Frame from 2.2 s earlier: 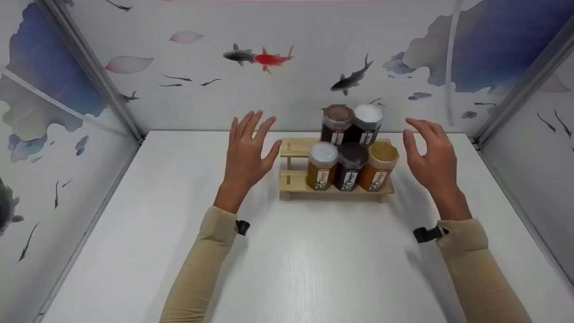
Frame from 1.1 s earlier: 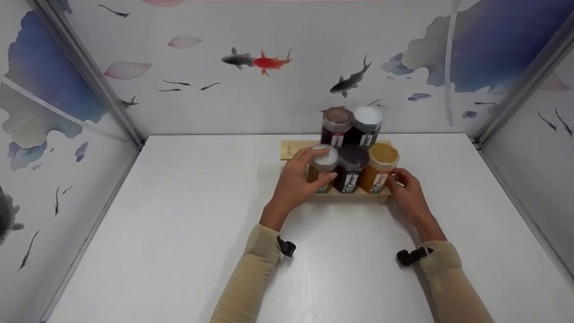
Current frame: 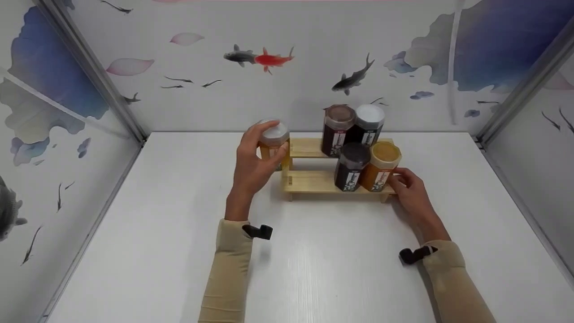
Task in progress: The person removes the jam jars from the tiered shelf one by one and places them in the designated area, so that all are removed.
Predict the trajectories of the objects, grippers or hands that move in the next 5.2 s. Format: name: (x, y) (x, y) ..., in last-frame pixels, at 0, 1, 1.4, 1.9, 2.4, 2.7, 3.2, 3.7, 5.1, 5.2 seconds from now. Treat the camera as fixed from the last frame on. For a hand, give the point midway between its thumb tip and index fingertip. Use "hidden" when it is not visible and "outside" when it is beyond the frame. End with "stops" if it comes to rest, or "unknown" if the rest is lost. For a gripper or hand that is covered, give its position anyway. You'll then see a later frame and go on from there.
orange jam jar with white lid: (274, 144) (270, 162) (266, 157) (269, 156) stops
dark jam jar with dark purple lid: (352, 167) (352, 167) (352, 167) (352, 167) (352, 167) (352, 167) (352, 167) (351, 167) (342, 163) (338, 159)
left hand: (287, 136) (281, 153) (274, 150) (274, 148) (276, 146) (286, 142) (338, 161) (350, 166) (342, 165) (338, 161)

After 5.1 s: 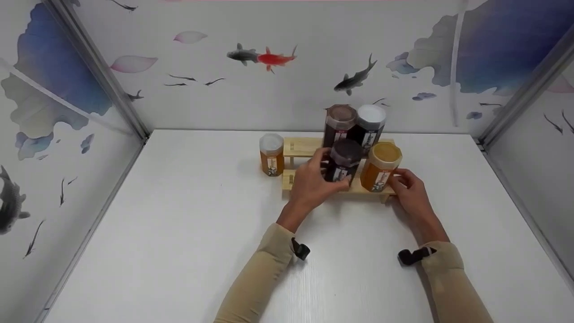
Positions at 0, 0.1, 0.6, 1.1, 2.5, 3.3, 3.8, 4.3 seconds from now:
dark jam jar with dark purple lid: (343, 163) (338, 159) (292, 138) (244, 130) (247, 156) stops
left hand: (343, 165) (339, 161) (295, 141) (249, 133) (251, 150) (335, 149) (396, 163) (393, 168)

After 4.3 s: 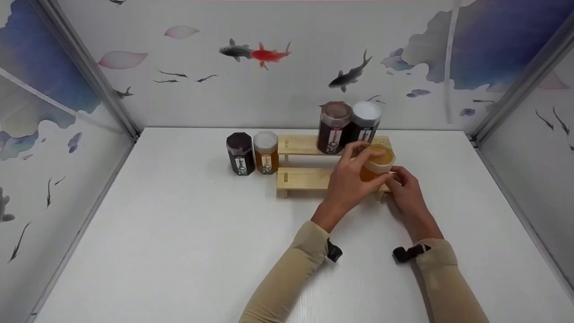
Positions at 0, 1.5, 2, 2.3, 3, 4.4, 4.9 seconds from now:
orange jam jar with yellow lid: (377, 164) (298, 137) (245, 135) (225, 134) (204, 147) (215, 154) (215, 153)
left hand: (388, 165) (309, 137) (255, 130) (235, 129) (211, 136) (217, 145) (257, 130)

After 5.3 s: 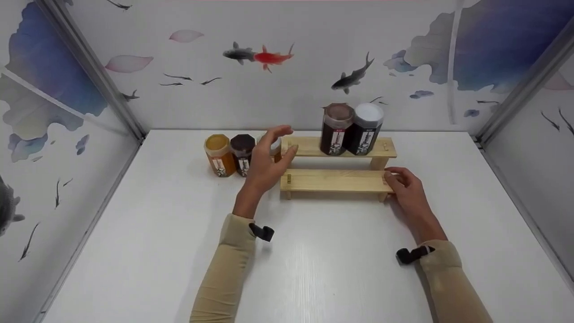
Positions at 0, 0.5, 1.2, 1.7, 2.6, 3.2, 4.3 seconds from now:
dark jam jar with brown lid: (336, 129) (336, 129) (334, 132) (327, 141) (286, 144) (265, 161) (267, 173)
left hand: (299, 138) (334, 128) (339, 132) (334, 141) (293, 141) (269, 153) (277, 166)

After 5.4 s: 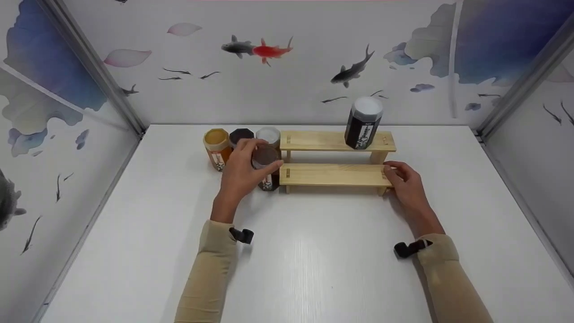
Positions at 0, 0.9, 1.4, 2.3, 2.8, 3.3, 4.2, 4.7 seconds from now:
black jam jar with white lid: (363, 123) (363, 123) (365, 122) (351, 135) (313, 135) (280, 129) (239, 142) (237, 153)
left hand: (279, 154) (351, 127) (371, 118) (359, 134) (322, 133) (287, 128) (248, 137) (245, 144)

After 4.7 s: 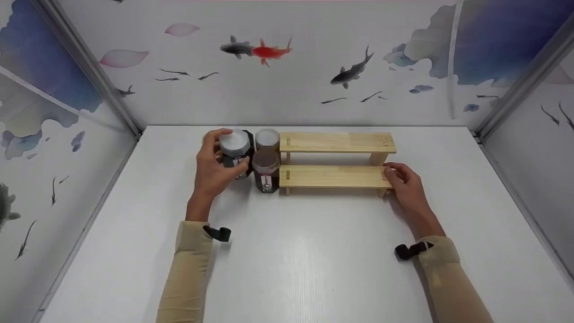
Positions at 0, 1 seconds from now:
black jam jar with white lid: (236, 154) (239, 174)
left hand: (245, 146) (251, 168)

